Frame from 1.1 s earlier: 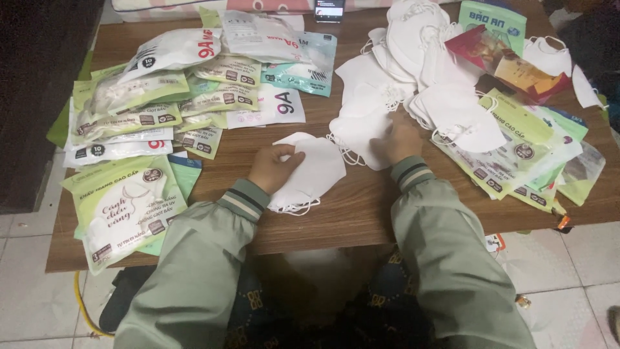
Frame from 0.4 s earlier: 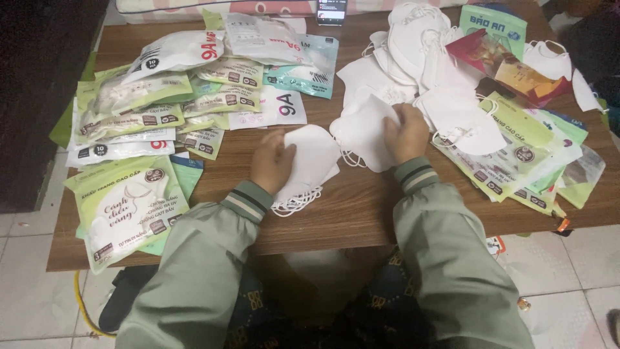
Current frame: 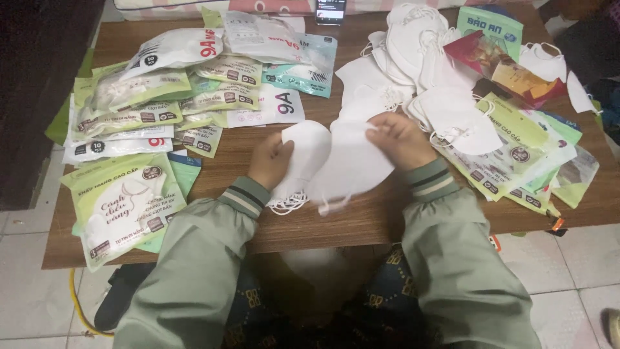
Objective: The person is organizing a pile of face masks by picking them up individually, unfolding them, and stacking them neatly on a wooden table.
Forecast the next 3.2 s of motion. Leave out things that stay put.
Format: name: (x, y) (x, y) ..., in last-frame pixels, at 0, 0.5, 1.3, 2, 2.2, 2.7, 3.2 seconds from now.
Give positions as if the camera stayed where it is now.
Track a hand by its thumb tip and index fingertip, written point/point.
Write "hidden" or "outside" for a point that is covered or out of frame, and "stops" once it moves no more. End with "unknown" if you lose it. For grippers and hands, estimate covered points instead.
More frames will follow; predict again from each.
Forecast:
stack of white face masks: (300, 165) (299, 188) (303, 177) (302, 177) (303, 176) (302, 188) (301, 180)
white face mask: (351, 164) (321, 171) (310, 167) (309, 166) (308, 165) hidden hidden
white face mask: hidden (367, 127) (367, 127) (368, 135) (366, 133) (322, 177) (307, 173)
left hand: (290, 140)/(295, 138) (309, 151)/(314, 151) (295, 152)/(309, 145) (293, 152)/(305, 146) (295, 150)/(301, 143) (312, 155)/(314, 153) (292, 151)/(296, 148)
right hand: (368, 131)/(367, 123) (340, 145)/(337, 140) (374, 144)/(397, 121) (390, 123)/(395, 115) (382, 120)/(383, 112) (336, 157)/(333, 152) (371, 140)/(387, 118)

